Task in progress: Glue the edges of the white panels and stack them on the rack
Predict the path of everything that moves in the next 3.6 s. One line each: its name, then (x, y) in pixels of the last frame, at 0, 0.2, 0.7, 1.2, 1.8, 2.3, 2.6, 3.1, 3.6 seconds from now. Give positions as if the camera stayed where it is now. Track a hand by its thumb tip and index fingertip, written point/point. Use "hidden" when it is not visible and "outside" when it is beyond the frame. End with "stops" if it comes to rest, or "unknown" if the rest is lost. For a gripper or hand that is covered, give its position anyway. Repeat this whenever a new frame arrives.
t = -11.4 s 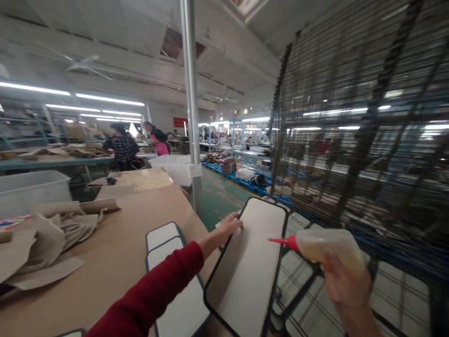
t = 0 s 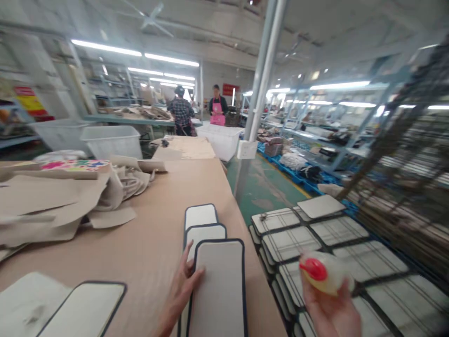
glue bottle with red nozzle: (326, 272) (340, 280) (439, 313) outside hidden hidden hidden hidden hidden
white panel with dark trim: (217, 292) (225, 296) outside outside outside hidden hidden hidden hidden
left hand: (206, 265)/(198, 246) (205, 282)/(202, 271) outside unknown
right hand: (348, 275)/(323, 263) (360, 280)/(338, 266) outside unknown

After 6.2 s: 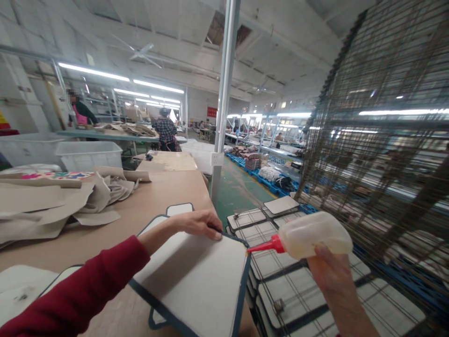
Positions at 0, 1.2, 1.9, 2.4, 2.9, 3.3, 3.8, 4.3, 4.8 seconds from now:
glue bottle with red nozzle: (311, 236) (306, 247) (307, 254) (309, 257) (313, 257) (321, 258) (317, 244) (308, 243) (304, 245)
white panel with dark trim: (193, 276) (187, 272) (188, 268) (184, 266) (182, 262) (189, 271) (204, 274) (197, 279) (195, 283)
left hand: (223, 241)/(214, 241) (222, 235)/(212, 238) (222, 232)/(213, 237) (218, 229)/(211, 236) (211, 222)/(205, 228) (212, 218)/(208, 223) (213, 222)/(208, 227) stops
right hand: (317, 240)/(316, 215) (310, 250)/(308, 225) (315, 260)/(302, 242) (310, 261)/(308, 242) (311, 262)/(313, 245) (314, 260)/(328, 253) (316, 245)/(329, 234) (308, 244)/(315, 239) (304, 246)/(308, 240)

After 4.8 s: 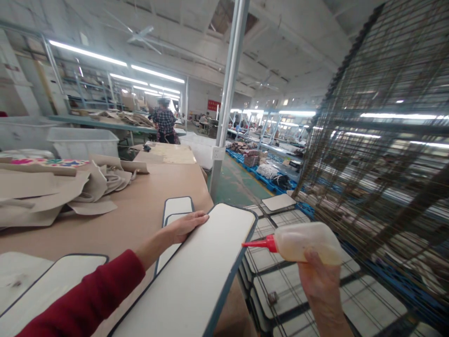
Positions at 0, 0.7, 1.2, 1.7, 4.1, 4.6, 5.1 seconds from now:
glue bottle with red nozzle: (306, 243) (307, 246) (312, 248) (310, 253) (306, 271) (307, 275) (282, 272)
white panel with dark trim: (195, 276) (206, 271) (214, 267) (217, 265) (211, 228) (217, 222) hidden
left hand: (214, 217)/(207, 221) (223, 211)/(216, 214) (227, 207)/(223, 209) (226, 205)/(224, 207) (205, 191)/(206, 194) (202, 192)/(206, 194) unknown
right hand: (307, 244)/(310, 239) (308, 248)/(314, 232) (311, 257)/(316, 238) (308, 258)/(312, 242) (297, 273)/(310, 256) (299, 276)/(318, 277) (281, 278)/(298, 265)

